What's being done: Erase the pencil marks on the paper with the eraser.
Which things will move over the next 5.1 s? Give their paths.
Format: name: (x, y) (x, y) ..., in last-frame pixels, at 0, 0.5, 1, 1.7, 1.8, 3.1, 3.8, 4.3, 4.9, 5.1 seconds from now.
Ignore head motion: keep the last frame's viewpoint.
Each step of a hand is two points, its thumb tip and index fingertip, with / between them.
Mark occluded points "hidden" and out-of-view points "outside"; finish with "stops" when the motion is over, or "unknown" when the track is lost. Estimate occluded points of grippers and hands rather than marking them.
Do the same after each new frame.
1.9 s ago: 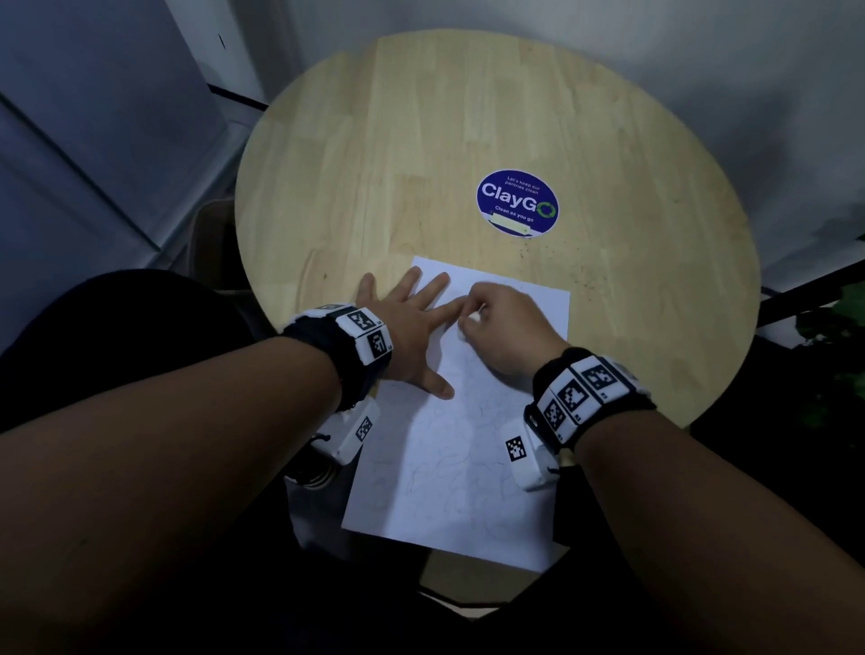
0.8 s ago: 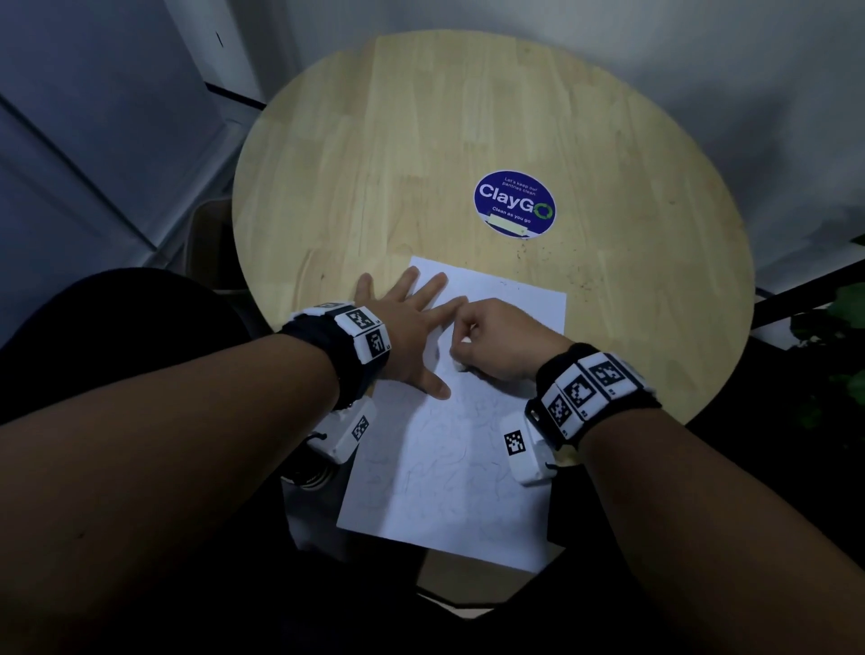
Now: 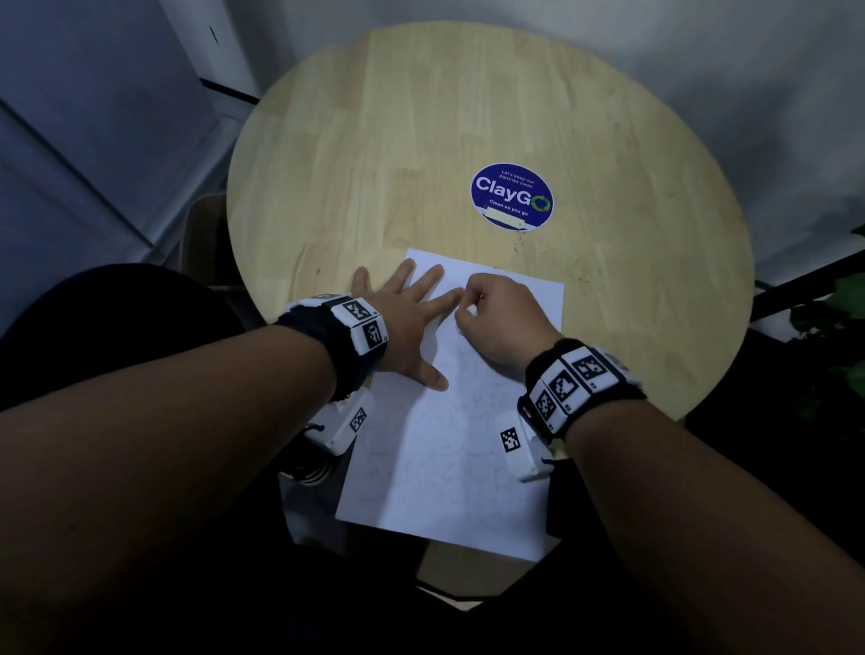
small white eraser: (465, 321) (448, 356) (484, 314) (469, 318) (463, 346) (460, 369) (464, 366) (469, 348) (442, 319) (468, 298)
left hand: (448, 386)/(458, 287) (445, 388)/(457, 290) (447, 387)/(455, 286) (459, 395)/(458, 287) (459, 396)/(457, 286) (456, 397)/(457, 287) (457, 397)/(458, 287) (456, 395)/(458, 285) (391, 375)/(414, 269) (385, 385)/(413, 272)
right hand: (467, 310)/(465, 317) (451, 340)/(450, 345) (491, 302)/(488, 309) (466, 315)/(463, 324) (462, 330)/(461, 336) (464, 353)/(462, 358) (468, 354)/(467, 357) (469, 331)/(472, 335) (439, 312)/(440, 320) (472, 293)/(464, 293)

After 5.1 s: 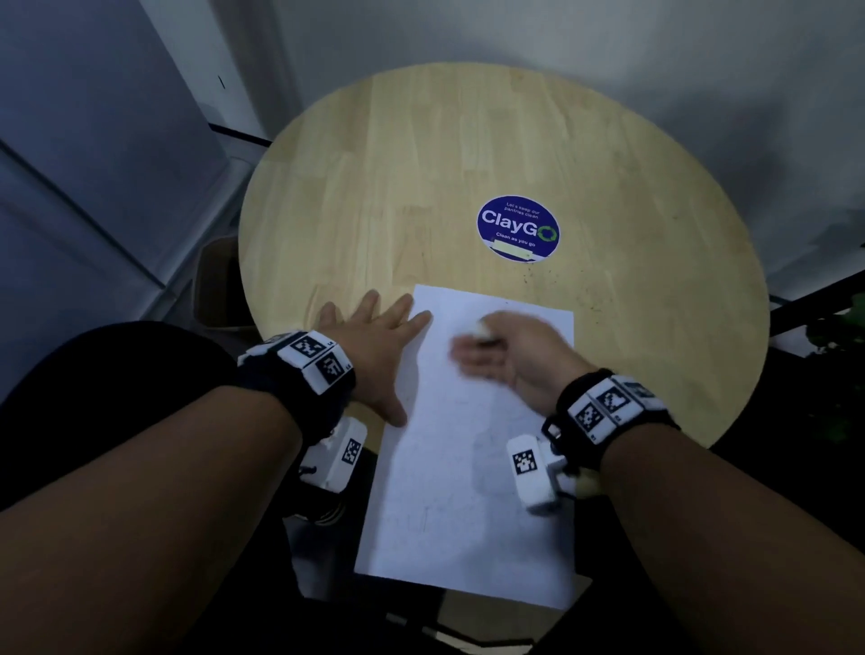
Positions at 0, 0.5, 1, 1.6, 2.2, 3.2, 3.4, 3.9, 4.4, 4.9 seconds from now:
small white eraser: (481, 334) (527, 287) (564, 285) (491, 363) (489, 399) (490, 402) (498, 374) (489, 388) (496, 389) (500, 363)
left hand: (401, 425)/(424, 308) (402, 428)/(422, 310) (399, 426)/(424, 309) (493, 420)/(489, 323) stops
right hand: (485, 328)/(477, 329) (525, 295)/(517, 291) (574, 291)/(560, 287) (496, 349)/(497, 359) (492, 379)/(489, 386) (491, 380)/(488, 390) (498, 358)/(493, 368) (494, 371)/(489, 381) (498, 372)/(495, 381) (498, 352)/(496, 363)

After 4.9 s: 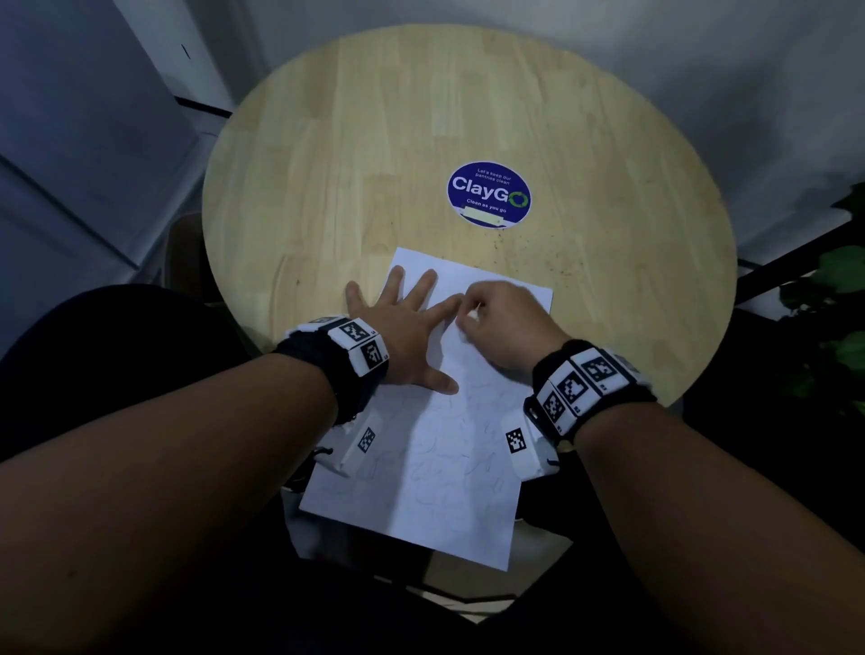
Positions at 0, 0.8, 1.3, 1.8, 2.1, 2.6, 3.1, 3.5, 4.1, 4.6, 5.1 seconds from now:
small white eraser: (468, 327) (464, 367) (475, 340) (468, 352) (469, 350) (467, 360) (444, 340) (441, 341) (471, 320) (457, 350) (463, 361)
left hand: (459, 387)/(459, 292) (459, 385)/(458, 291) (459, 383)/(457, 288) (459, 385)/(458, 289) (460, 383)/(457, 289) (459, 384)/(457, 290) (444, 398)/(441, 277) (440, 401)/(431, 278) (475, 393)/(472, 298) (473, 395)/(461, 291) (473, 396)/(465, 295)
right hand: (466, 316)/(464, 327) (469, 349)/(463, 357) (477, 318)/(473, 327) (474, 331)/(468, 339) (475, 330)/(468, 338) (471, 341)/(467, 349) (445, 325)/(441, 337) (441, 323)/(436, 331) (477, 305)/(476, 314) (459, 336)/(459, 342) (463, 346)/(462, 352)

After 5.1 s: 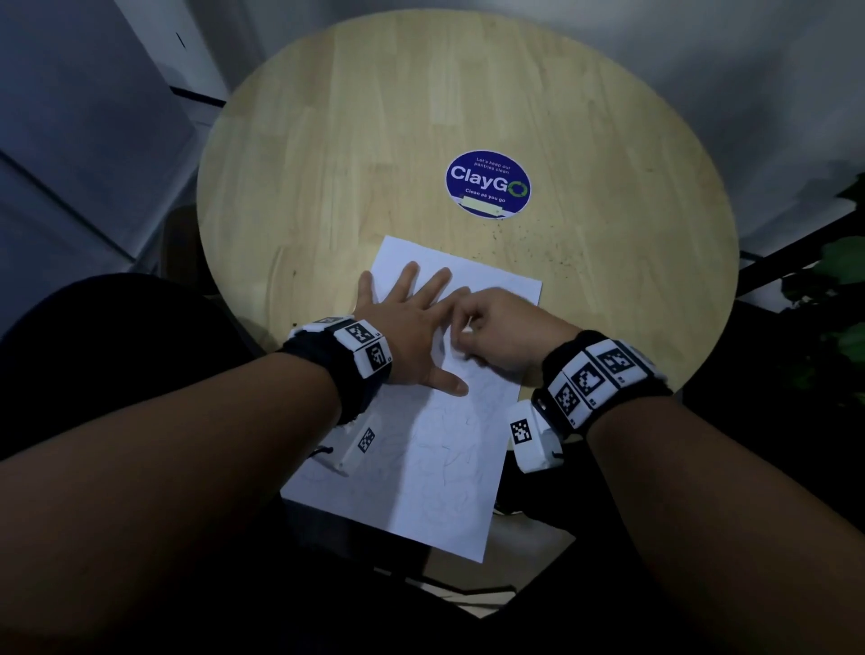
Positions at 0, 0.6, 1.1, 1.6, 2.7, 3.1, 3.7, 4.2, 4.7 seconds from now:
small white eraser: (461, 352) (468, 337) (464, 339) (466, 358) (472, 349) (475, 336) (480, 328) (473, 360) (477, 341)
right hand: (461, 338)/(460, 343) (469, 328)/(467, 334) (470, 328)/(464, 335) (472, 342)/(467, 352) (478, 338)/(473, 345) (481, 324)/(475, 331) (484, 318)/(478, 326) (477, 348)/(473, 357) (478, 329)/(475, 337)

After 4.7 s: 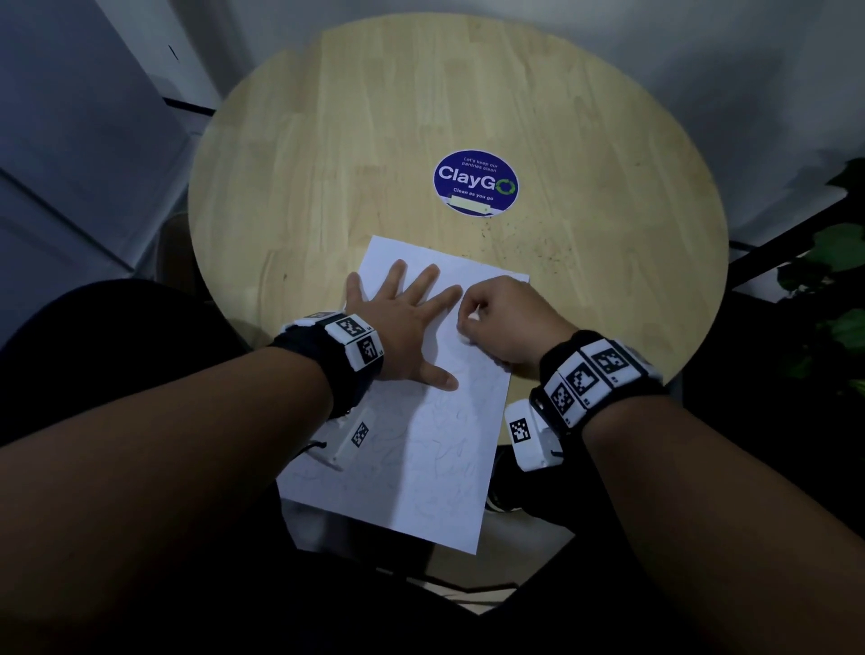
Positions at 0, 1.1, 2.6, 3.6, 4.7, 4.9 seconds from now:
small white eraser: (466, 338) (451, 317) (471, 331) (469, 352) (477, 332) (470, 362)
left hand: (459, 384)/(455, 285) (461, 386)/(441, 272) (472, 395)/(472, 292) stops
right hand: (467, 326)/(464, 334) (452, 311)/(442, 331) (471, 315)/(473, 323) (473, 340)/(470, 348) (481, 321)/(476, 329) (474, 347)/(471, 354)

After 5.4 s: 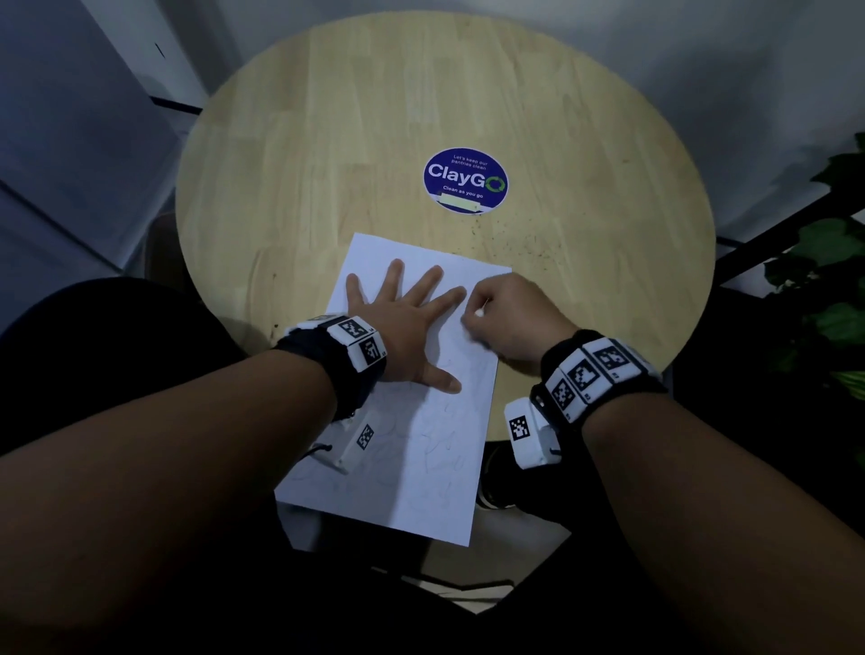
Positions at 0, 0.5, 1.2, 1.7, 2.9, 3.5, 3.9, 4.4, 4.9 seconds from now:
small white eraser: (473, 334) (474, 313) (469, 339) (464, 344) (468, 344) (467, 352) (472, 340) (474, 345) (476, 365)
right hand: (471, 321)/(470, 328) (472, 299)/(473, 311) (472, 329)/(464, 335) (471, 328)/(461, 338) (475, 333)/(468, 340) (474, 343)/(469, 352) (478, 329)/(471, 337) (482, 335)/(476, 344) (483, 352)/(479, 362)

